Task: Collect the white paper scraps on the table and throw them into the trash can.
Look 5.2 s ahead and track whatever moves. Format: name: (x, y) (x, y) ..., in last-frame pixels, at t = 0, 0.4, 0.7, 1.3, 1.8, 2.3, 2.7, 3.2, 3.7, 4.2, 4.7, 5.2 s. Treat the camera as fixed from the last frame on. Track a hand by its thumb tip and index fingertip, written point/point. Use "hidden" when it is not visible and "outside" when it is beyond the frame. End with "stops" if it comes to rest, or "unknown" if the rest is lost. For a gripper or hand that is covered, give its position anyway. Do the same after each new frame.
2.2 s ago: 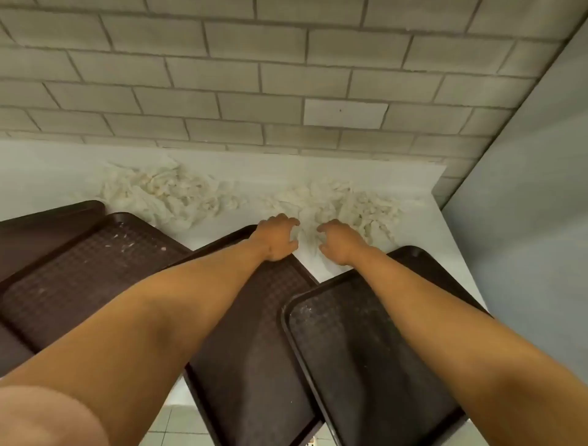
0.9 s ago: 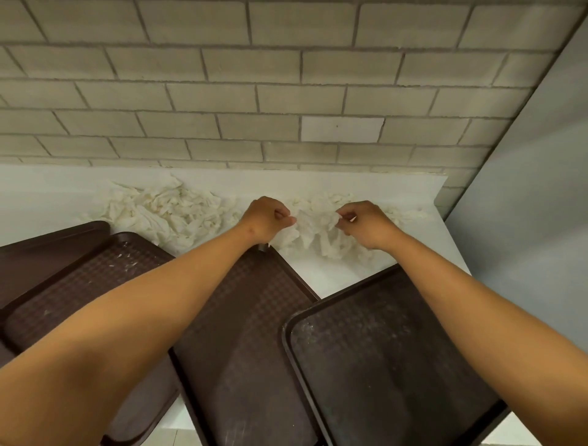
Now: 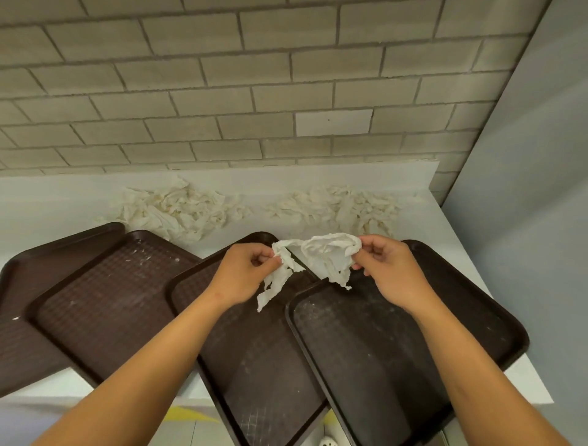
bunch of white paper scraps: (312, 257) (312, 292) (311, 330) (384, 400) outside outside outside outside outside stops
left hand: (281, 257)/(281, 267) (281, 291)/(285, 294) (274, 336)/(280, 338) (355, 426)/(368, 431) outside outside outside outside outside outside outside/(489, 432) (361, 311)/(365, 299)
right hand: (353, 249)/(346, 242) (350, 296)/(343, 285) (352, 340)/(344, 327) (453, 444)/(448, 429) outside outside outside outside outside outside (530, 433)/(510, 399) (434, 316)/(425, 298)

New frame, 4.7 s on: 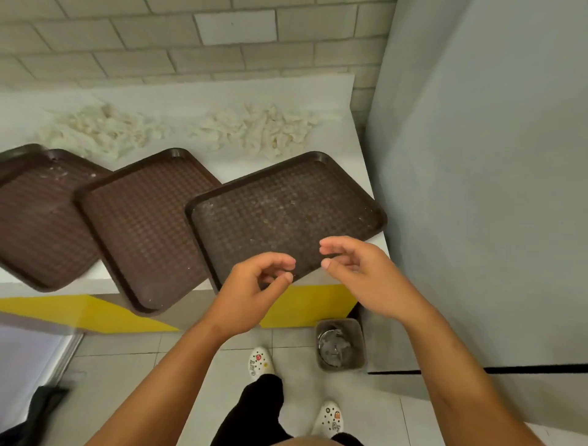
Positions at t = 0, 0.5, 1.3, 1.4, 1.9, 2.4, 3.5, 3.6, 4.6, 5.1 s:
bunch of white paper scraps: hidden hidden (278, 136) (278, 136) (266, 139) (253, 152) (259, 110) (263, 117) (310, 241) (345, 311)
left hand: (289, 276)/(295, 265) (228, 195)/(233, 185) (286, 142)/(271, 136) (281, 148)/(273, 141) (250, 139)/(248, 134) (234, 147)/(229, 145) (219, 89)/(220, 86) (221, 94)/(221, 90) (262, 234)/(264, 228) (315, 329)/(317, 326)
right hand: (324, 262)/(319, 243) (287, 194)/(286, 183) (297, 158)/(296, 151) (299, 157)/(298, 152) (291, 115)/(289, 107) (266, 149)/(268, 145) (271, 83)/(270, 77) (275, 91)/(272, 86) (324, 234)/(320, 224) (366, 323)/(364, 312)

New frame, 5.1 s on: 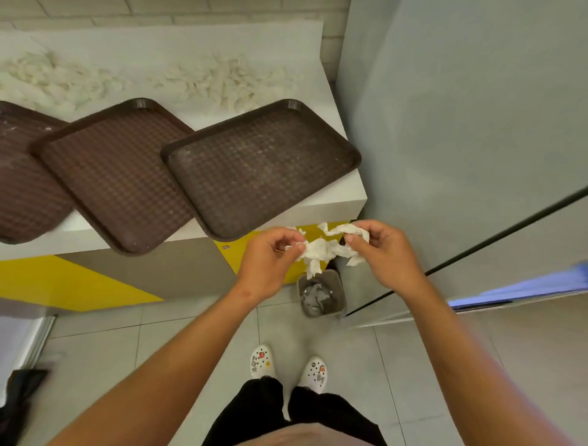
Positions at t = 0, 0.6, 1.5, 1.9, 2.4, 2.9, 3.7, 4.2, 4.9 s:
bunch of white paper scraps: (326, 247) (330, 289) (321, 294) (317, 296) (317, 296) (317, 296) (317, 296) hidden hidden
bunch of white paper scraps: hidden hidden hidden hidden hidden hidden hidden (259, 88) (248, 81)
left hand: (303, 248)/(305, 243) (314, 274)/(317, 271) (314, 284)/(314, 280) (321, 273)/(323, 270) (289, 272)/(293, 265) (200, 183)/(205, 171) (235, 91)/(229, 86) (255, 105)/(243, 98) (232, 89)/(223, 84)
right hand: (348, 238)/(346, 230) (345, 276)/(343, 271) (332, 284)/(334, 286) (338, 276)/(338, 265) (327, 260)/(326, 239) (285, 174)/(281, 150) (278, 90)/(277, 83) (273, 89)/(276, 89) (274, 90)/(277, 77)

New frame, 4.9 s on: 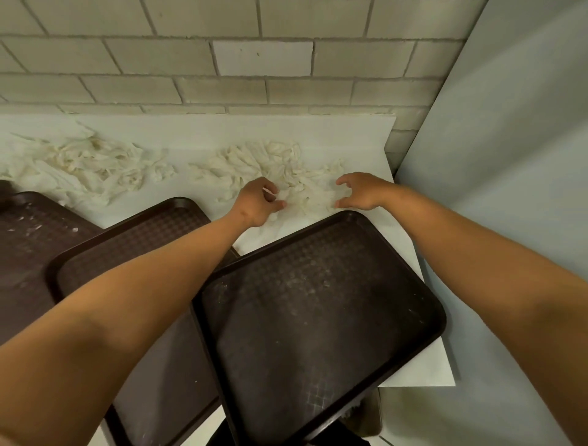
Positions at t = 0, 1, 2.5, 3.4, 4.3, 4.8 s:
bunch of white paper scraps: (305, 195) (305, 183) (360, 408) (371, 410) (350, 405) (350, 405)
left hand: (286, 203)/(275, 195) (272, 198)/(271, 189) outside (357, 432)/(354, 428) (356, 425)/(356, 411) outside
right hand: (334, 205)/(338, 183) (343, 178)/(343, 174) outside outside (382, 435)/(382, 416) outside

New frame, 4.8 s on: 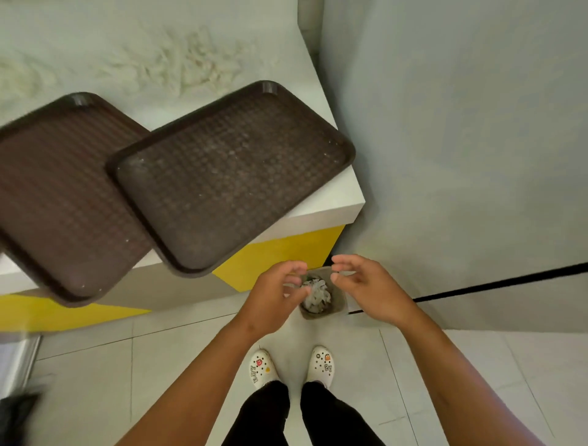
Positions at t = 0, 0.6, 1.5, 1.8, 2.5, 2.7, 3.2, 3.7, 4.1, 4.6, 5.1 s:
bunch of white paper scraps: hidden hidden (238, 53) (238, 53) (221, 40) (211, 42) (213, 63) (216, 49) outside outside (183, 45)
left hand: (307, 288)/(306, 267) (189, 211)/(195, 185) (219, 75)/(218, 45) (234, 95)/(238, 69) (202, 52)/(202, 49) (192, 53)/(190, 54) (215, 82)/(208, 77) (198, 65)/(195, 68) (163, 2)/(163, 4) outside (156, 49)/(156, 53)
right hand: (333, 277)/(331, 260) (264, 207)/(264, 172) (252, 60)/(257, 48) (257, 74)/(262, 57) (247, 28)/(241, 30) (236, 31)/(230, 32) (221, 75)/(219, 55) (244, 49)/(239, 50) outside outside (213, 49)/(209, 49)

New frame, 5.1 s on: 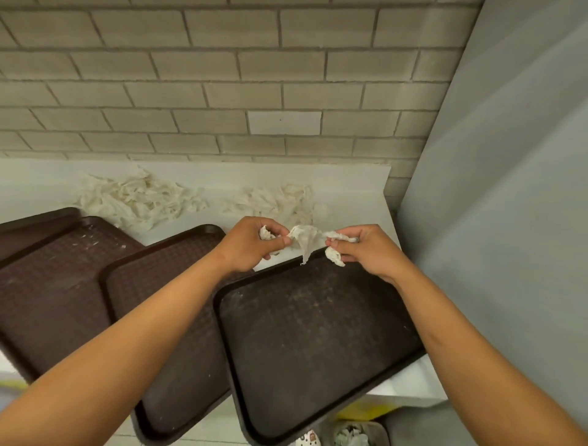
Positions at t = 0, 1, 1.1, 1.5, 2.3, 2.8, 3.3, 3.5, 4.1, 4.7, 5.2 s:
bunch of white paper scraps: (311, 241) (401, 425) (401, 440) outside outside outside outside outside outside hidden hidden
left hand: (290, 240)/(288, 240) outside outside outside outside/(362, 444) outside outside (236, 443)/(249, 398) (260, 253)/(264, 234) (283, 233)/(279, 210) (278, 227)/(277, 225)
right hand: (330, 242)/(325, 237) outside outside outside outside outside outside/(347, 412) (326, 412)/(317, 352) (314, 247)/(311, 233) (306, 221)/(322, 196) (316, 231)/(311, 231)

